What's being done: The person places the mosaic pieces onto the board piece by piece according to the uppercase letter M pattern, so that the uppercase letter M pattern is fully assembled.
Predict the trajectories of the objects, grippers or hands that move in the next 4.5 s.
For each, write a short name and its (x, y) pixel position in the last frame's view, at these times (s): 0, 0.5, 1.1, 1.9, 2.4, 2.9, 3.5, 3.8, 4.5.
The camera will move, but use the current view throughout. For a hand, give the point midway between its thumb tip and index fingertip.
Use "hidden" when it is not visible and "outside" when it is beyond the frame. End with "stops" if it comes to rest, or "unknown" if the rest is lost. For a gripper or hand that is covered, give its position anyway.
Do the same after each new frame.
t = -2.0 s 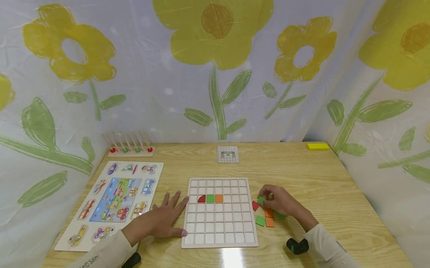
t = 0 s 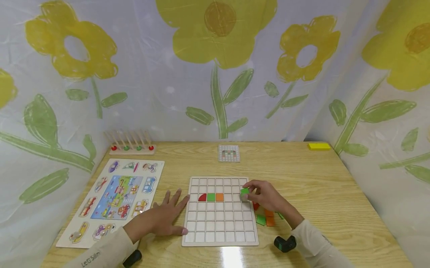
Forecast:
green square mosaic tile: (245, 191) (239, 194) (233, 196) (230, 196) stops
right hand: (238, 191) (234, 193) (228, 195) (224, 196) (223, 196) (223, 196) (230, 192) (238, 192) (248, 203)

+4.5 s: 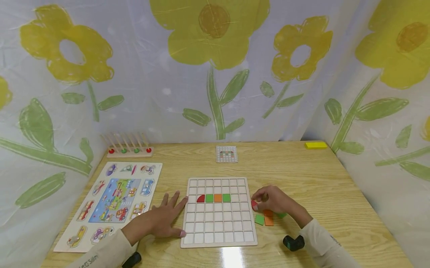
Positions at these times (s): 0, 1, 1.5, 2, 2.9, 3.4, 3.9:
red quarter-circle mosaic tile: (255, 204) (257, 199) (256, 194) (254, 193) (250, 191) (245, 192) (242, 193)
right hand: (247, 202) (248, 201) (246, 197) (244, 195) (240, 193) (238, 193) (235, 194)

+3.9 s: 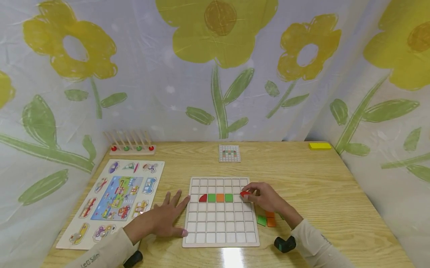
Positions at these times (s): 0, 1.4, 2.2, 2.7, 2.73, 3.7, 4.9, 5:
red quarter-circle mosaic tile: (245, 194) (238, 195) (237, 197) stops
right hand: (237, 194) (231, 194) (231, 198) (233, 198) (233, 198) (236, 192) (268, 200) (270, 203)

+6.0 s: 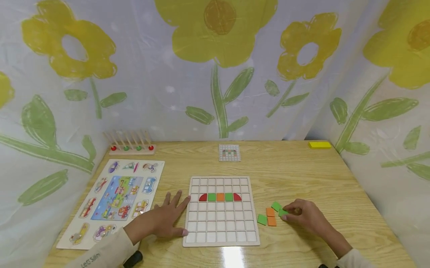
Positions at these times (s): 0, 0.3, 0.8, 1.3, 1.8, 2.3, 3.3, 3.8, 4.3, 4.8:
green square mosaic tile: (283, 213) (283, 213) (284, 213) (284, 210) (273, 203) (259, 200) (242, 197) (234, 199) (225, 202) (219, 203)
right hand: (276, 212) (274, 211) (274, 213) (275, 208) (263, 202) (251, 199) (236, 198) (228, 199) (219, 201) (213, 204)

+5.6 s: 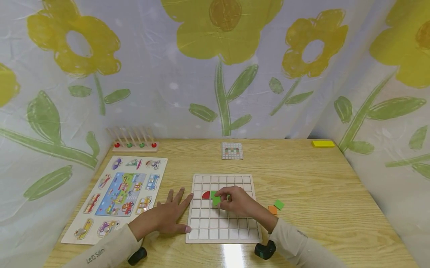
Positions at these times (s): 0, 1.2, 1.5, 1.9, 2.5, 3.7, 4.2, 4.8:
green square mosaic tile: (216, 201) (207, 203) stops
right hand: (212, 201) (201, 203) (200, 203) (200, 202) (202, 203) (232, 195) (251, 202) (267, 217)

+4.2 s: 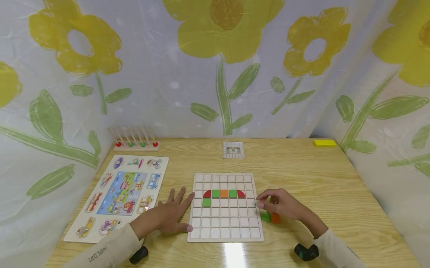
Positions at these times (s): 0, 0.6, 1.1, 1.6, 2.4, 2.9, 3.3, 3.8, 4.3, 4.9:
orange square mosaic tile: (275, 218) (275, 218) (274, 218) (273, 217) (273, 216) (273, 216) (274, 216) (274, 214) (272, 210) (265, 209)
right hand: (252, 202) (268, 217) (267, 217) (265, 215) (264, 215) (263, 215) (265, 215) (263, 215) (261, 211) (255, 209)

